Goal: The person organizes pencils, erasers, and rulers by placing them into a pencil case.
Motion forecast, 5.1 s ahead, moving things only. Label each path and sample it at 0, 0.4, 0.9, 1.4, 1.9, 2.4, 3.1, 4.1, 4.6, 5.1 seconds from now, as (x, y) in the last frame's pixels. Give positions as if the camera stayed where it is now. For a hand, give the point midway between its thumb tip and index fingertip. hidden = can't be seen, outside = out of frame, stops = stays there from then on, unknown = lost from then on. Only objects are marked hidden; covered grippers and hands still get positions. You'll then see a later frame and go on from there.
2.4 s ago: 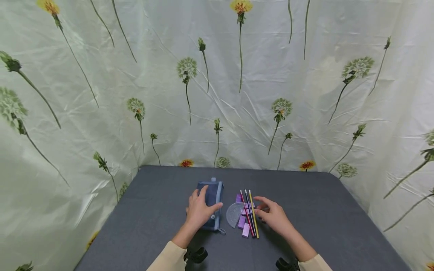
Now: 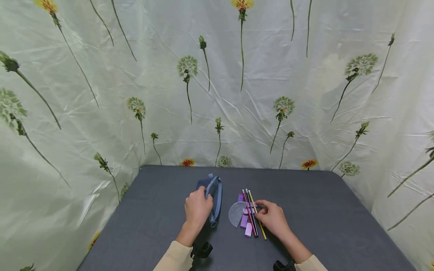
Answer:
yellow pencil: (258, 215) (259, 214) (259, 214) (259, 212) (256, 210) (254, 206) (250, 202) (234, 196) (228, 194) (222, 193)
right hand: (254, 210) (255, 211) (256, 212) (255, 210) (253, 205) (250, 202) (246, 198) (229, 193) (223, 190) (217, 191)

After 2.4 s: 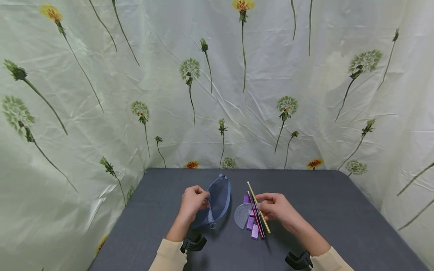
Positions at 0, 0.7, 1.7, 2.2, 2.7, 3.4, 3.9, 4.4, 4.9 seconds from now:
yellow pencil: (259, 207) (255, 203) (238, 198) (232, 195) (227, 195) (224, 196) (221, 198) hidden hidden
right hand: (255, 204) (251, 199) (234, 194) (227, 192) (222, 192) (218, 192) (216, 195) (215, 194) (219, 192)

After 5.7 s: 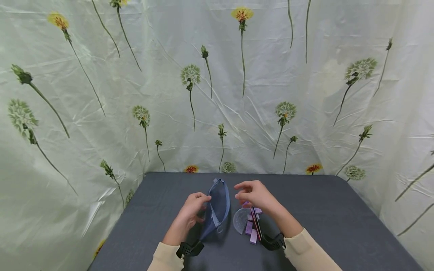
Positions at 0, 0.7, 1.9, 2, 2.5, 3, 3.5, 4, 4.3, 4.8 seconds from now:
right hand: (233, 193) (247, 199) (253, 218) (253, 218) (255, 219) (256, 219) (257, 219) (258, 215) stops

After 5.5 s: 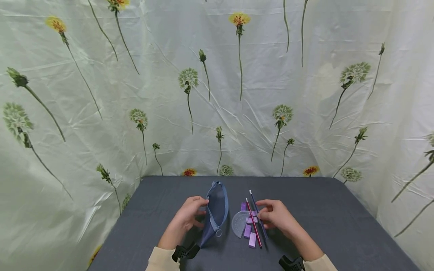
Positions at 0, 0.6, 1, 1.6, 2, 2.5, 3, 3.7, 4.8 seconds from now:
dark blue pencil: (259, 216) (258, 211) (256, 212) (246, 207) (238, 208) (227, 203) (222, 203) (219, 205) hidden
right hand: (256, 211) (256, 207) (253, 207) (242, 204) (234, 203) (224, 201) (219, 202) (216, 204) (215, 203)

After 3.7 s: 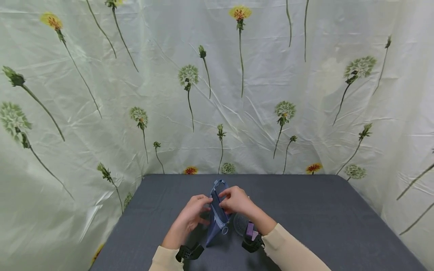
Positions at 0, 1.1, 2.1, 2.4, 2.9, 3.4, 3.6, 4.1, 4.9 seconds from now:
right hand: (217, 203) (216, 202) (236, 198) (243, 201) (252, 210) (254, 218) stops

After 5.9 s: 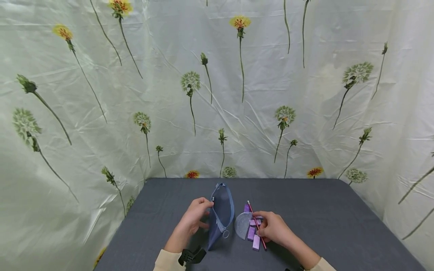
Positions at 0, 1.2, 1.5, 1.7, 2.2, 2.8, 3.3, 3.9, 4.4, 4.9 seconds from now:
red pencil: (257, 225) (257, 221) (256, 219) (256, 219) (253, 216) (245, 212) (236, 209) (229, 206) (225, 205) (223, 206)
right hand: (254, 227) (254, 222) (253, 220) (253, 220) (250, 217) (242, 213) (233, 209) (226, 207) (222, 206) (219, 207)

